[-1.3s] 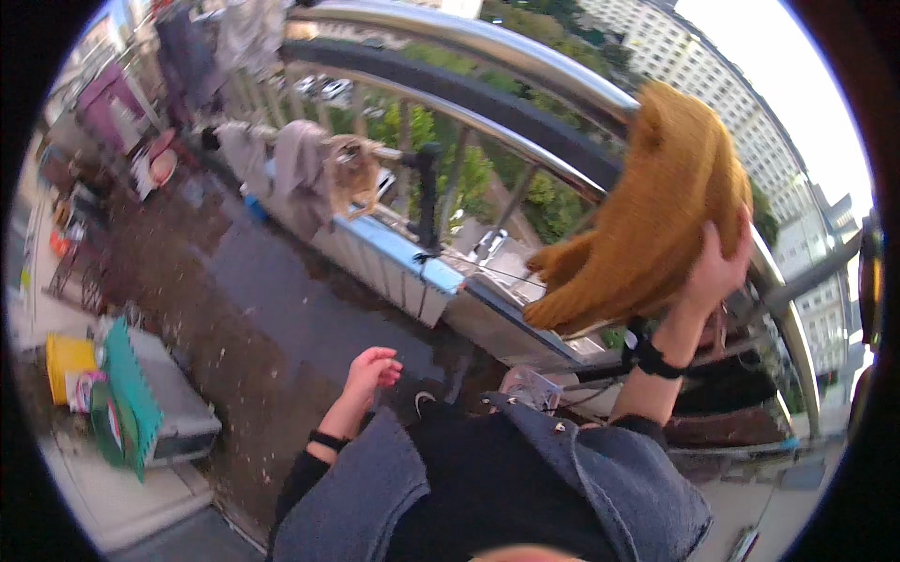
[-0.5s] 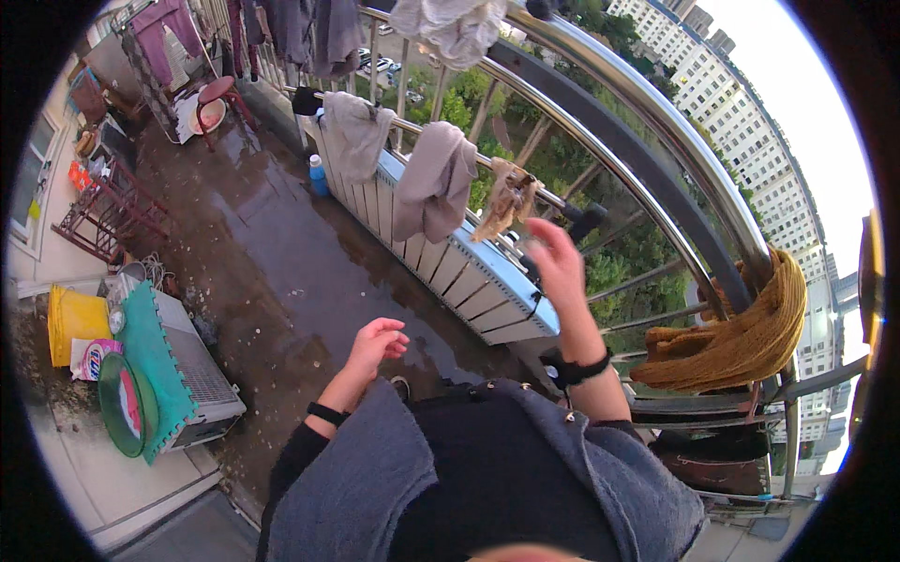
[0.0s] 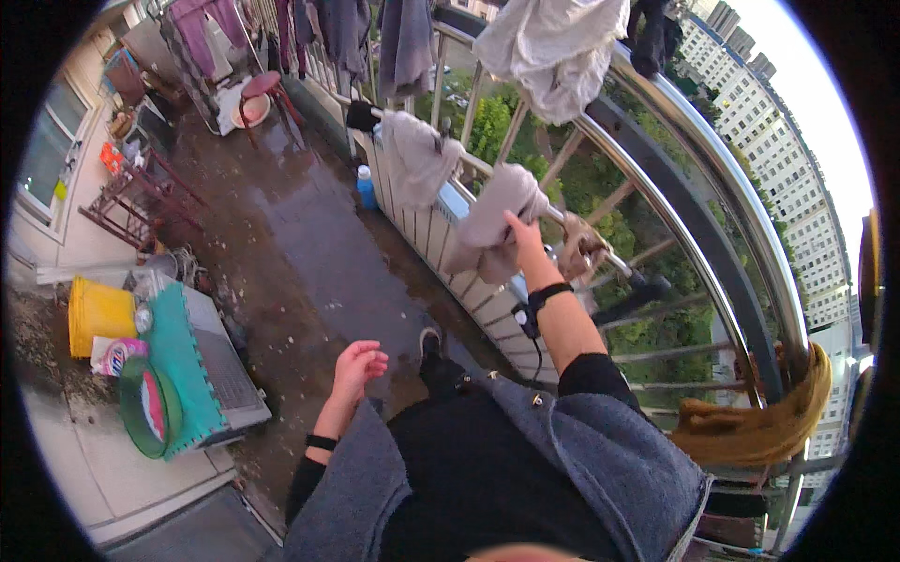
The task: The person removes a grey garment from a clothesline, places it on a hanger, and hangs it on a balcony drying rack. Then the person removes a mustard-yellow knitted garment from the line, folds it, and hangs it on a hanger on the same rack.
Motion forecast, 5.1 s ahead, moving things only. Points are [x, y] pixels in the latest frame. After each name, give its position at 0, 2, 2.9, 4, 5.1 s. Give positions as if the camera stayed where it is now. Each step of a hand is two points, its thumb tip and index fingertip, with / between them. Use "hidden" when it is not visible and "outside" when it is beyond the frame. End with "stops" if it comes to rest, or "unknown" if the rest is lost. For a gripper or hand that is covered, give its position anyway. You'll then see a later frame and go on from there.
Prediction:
light grey garment: [495, 222] [496, 214] [496, 225] [476, 204] [476, 204]
white and blue clothes peg: hidden [527, 160] [448, 183] hidden [387, 94]
left hand: [371, 353]/[377, 346] [499, 165]/[501, 157] [444, 203]/[453, 190] [253, 228]/[257, 219] [216, 188]/[221, 184]
right hand: [507, 211]/[522, 207] [500, 227]/[505, 224] [529, 219]/[540, 202] [418, 153]/[416, 142] [314, 134]/[315, 127]

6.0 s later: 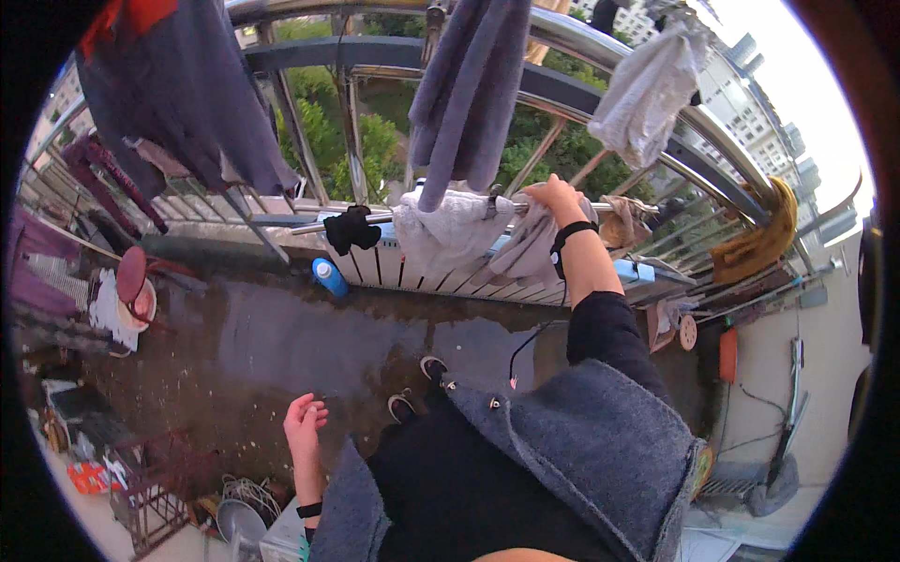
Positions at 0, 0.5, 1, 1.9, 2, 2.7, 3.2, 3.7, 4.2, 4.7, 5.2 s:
light grey garment: [532, 242] [567, 230] [443, 308] [120, 407] [126, 413] [94, 413] [69, 392] [61, 394] [61, 410] [67, 419] [70, 416]
left hand: [313, 407]/[311, 395] [332, 394]/[330, 380] [356, 351]/[340, 301] [76, 421]/[74, 413] [75, 409]/[74, 402] [85, 432]/[84, 428] [77, 409]/[73, 404] [56, 395]/[56, 395] [55, 406]/[55, 409] [57, 420]/[59, 422] [54, 419]/[59, 423]
right hand: [529, 191]/[552, 181] [609, 226]/[608, 214] [497, 278]/[463, 239] [127, 341]/[118, 336] [144, 379]/[135, 374] [78, 371]/[78, 377] [49, 380]/[48, 382] [49, 393]/[49, 395] [44, 392]/[47, 394] [50, 360]/[52, 356] [61, 329]/[65, 324]

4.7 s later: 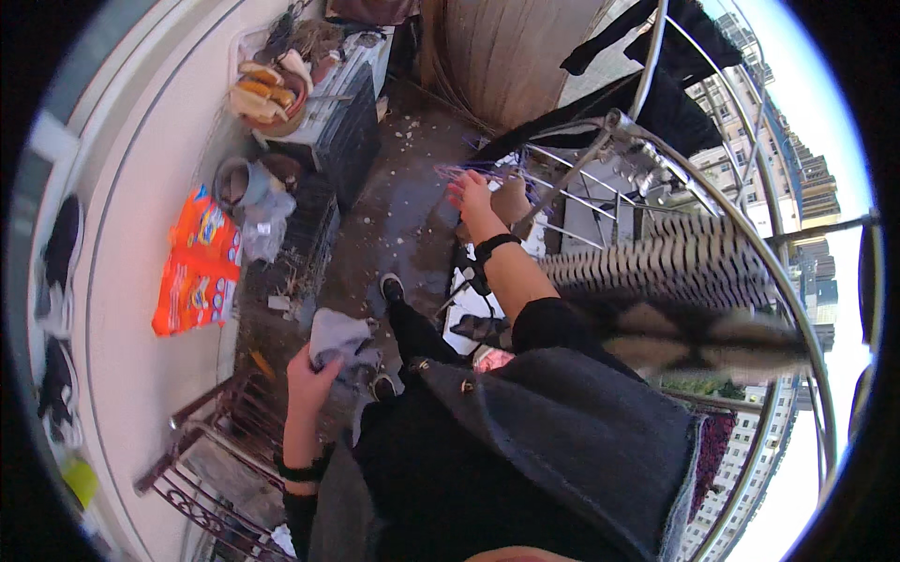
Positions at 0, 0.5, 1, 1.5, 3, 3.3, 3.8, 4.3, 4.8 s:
light grey garment: [342, 347] [348, 259] [355, 223] [333, 255] [379, 229] [376, 231] [378, 218] [381, 225] [375, 228]
white plastic hanger: hidden [485, 185] [484, 178] [492, 179] [486, 175] [492, 178] [489, 179] [489, 174] [482, 166]
left hand: [340, 361]/[330, 342] [328, 296]/[317, 286] [326, 259]/[323, 250] [306, 279]/[306, 264] [360, 256]/[357, 243] [360, 256]/[357, 244] [363, 249]/[359, 234] [359, 254]/[358, 238] [365, 247]/[362, 238]
right hand: [462, 177]/[467, 172] [503, 177]/[506, 183] [501, 177]/[500, 180] [504, 182]/[501, 187] [498, 175]/[494, 176] [495, 175]/[490, 179] [503, 184]/[496, 187] [512, 177]/[505, 182] [500, 168]/[492, 172]

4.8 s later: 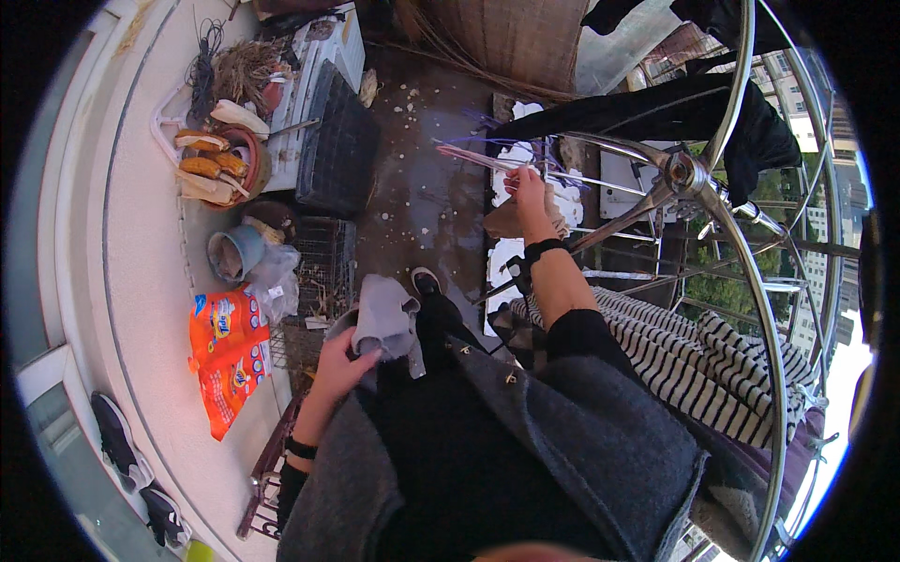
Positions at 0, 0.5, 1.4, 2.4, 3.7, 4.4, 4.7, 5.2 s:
light grey garment: [382, 320] [400, 282] [395, 306] [391, 294] [419, 163] [443, 154] [449, 152] [442, 154]
white plastic hanger: [499, 164] [505, 174] [508, 180] [514, 181] [503, 159] [501, 151] [502, 151] [495, 161]
left hand: [377, 352]/[371, 332] [394, 321]/[388, 304] [391, 339]/[385, 322] [384, 332]/[379, 317] [422, 144]/[417, 146] [447, 123]/[435, 119] [443, 117]/[434, 114] [442, 122]/[430, 125]
right hand: [521, 164]/[512, 170] [518, 177]/[511, 182] [520, 200]/[521, 207] [523, 182]/[520, 191] [562, 177]/[548, 183] [555, 178]/[540, 184] [543, 182]/[531, 191] [538, 199]/[527, 209]

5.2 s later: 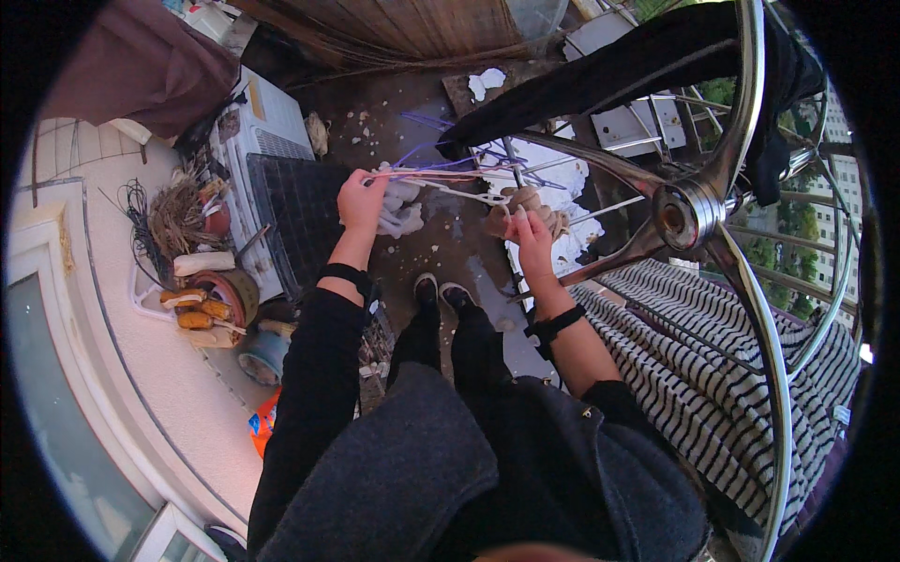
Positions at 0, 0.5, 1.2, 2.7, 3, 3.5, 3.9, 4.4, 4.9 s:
light grey garment: [399, 207] [408, 211] [416, 205] [340, 334] [336, 383] [354, 424] [346, 445] [370, 426] [392, 416]
white plastic hanger: [457, 191] [459, 190] [460, 189] [388, 280] [354, 363] [349, 432] [400, 451] [427, 460] [407, 355]
left hand: [382, 174]/[374, 180] [397, 176]/[386, 174] [385, 173]/[391, 171] [283, 316]/[300, 310] [291, 364]/[305, 359] [312, 395]/[328, 394] [304, 419]/[319, 414] [328, 393]/[344, 391] [323, 397]/[335, 386]
right hand: [520, 213]/[513, 228] [515, 215]/[509, 228] [517, 216]/[510, 229] [449, 232]/[462, 256] [396, 318]/[419, 325] [402, 476]/[413, 465] [479, 477]/[485, 464] [468, 511]/[477, 500] [546, 474]/[522, 456]

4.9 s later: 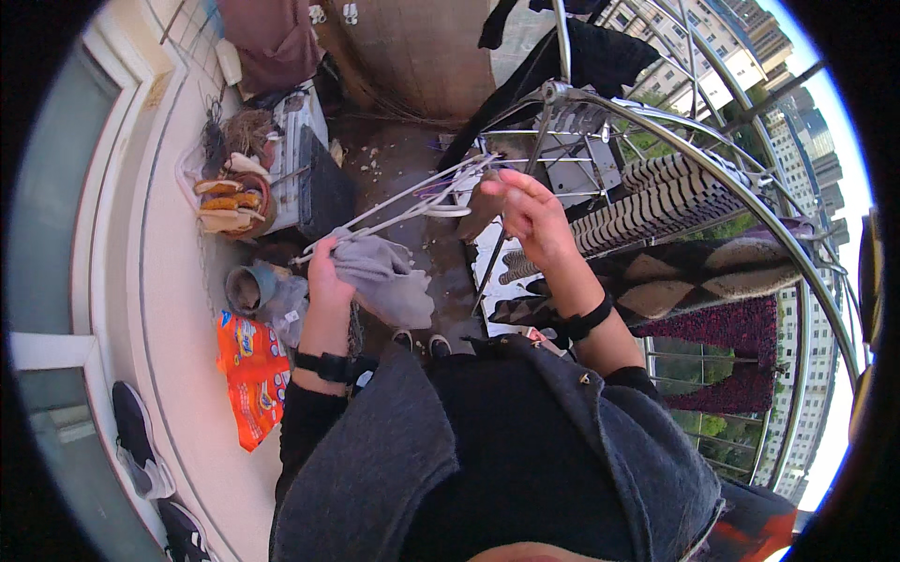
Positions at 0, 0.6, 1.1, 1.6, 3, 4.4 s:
light grey garment: [380, 277] [361, 272] [371, 284] [387, 290] [357, 273] [422, 239]
white plastic hanger: [411, 204] [415, 193] [437, 233] [450, 242] [490, 275] [471, 225]
left hand: [331, 235]/[344, 230] [314, 238]/[329, 229] [320, 254]/[339, 242] [347, 246]/[365, 236] [342, 220]/[348, 214] [402, 240]/[389, 211]
right hand: [515, 192]/[496, 178] [540, 186]/[525, 172] [533, 151]/[524, 153] [528, 235]/[525, 206] [539, 262]/[534, 269] [467, 161]/[459, 150]

